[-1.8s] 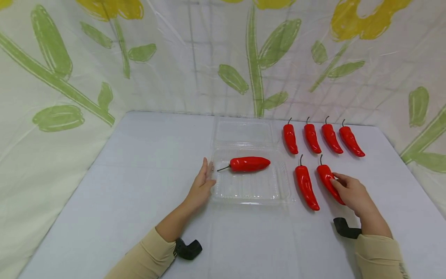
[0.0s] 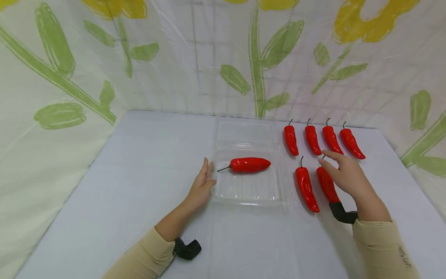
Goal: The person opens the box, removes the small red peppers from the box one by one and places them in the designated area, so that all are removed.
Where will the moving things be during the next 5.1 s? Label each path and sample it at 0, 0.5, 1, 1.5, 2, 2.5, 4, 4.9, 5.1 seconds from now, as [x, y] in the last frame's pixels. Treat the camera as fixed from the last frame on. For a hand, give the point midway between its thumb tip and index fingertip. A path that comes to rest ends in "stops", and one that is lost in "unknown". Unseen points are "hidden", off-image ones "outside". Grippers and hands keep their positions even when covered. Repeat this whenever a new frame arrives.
red chili pepper: [249, 165] [249, 165] [249, 165] [249, 165] [249, 167] [248, 167] [245, 171] [263, 161] [273, 160]
right hand: [317, 157] [283, 151] [257, 159] [248, 163] [244, 165] [241, 167] [239, 172] [260, 161] [271, 160]

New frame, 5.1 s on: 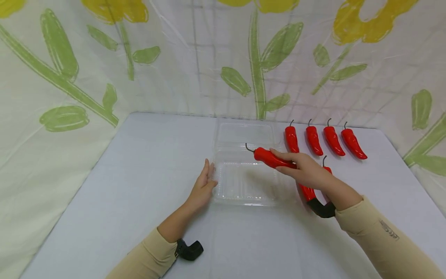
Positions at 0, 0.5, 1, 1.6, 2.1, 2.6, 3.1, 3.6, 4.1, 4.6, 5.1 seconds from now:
red chili pepper: [273, 160] [293, 167] [310, 177] [342, 174] [359, 174] [359, 183] [353, 185] [354, 184] [355, 184] [353, 184] [352, 185]
right hand: [271, 160] [292, 167] [310, 178] [342, 175] [358, 173] [357, 180] [353, 181] [354, 182] [354, 181] [352, 184] [351, 186]

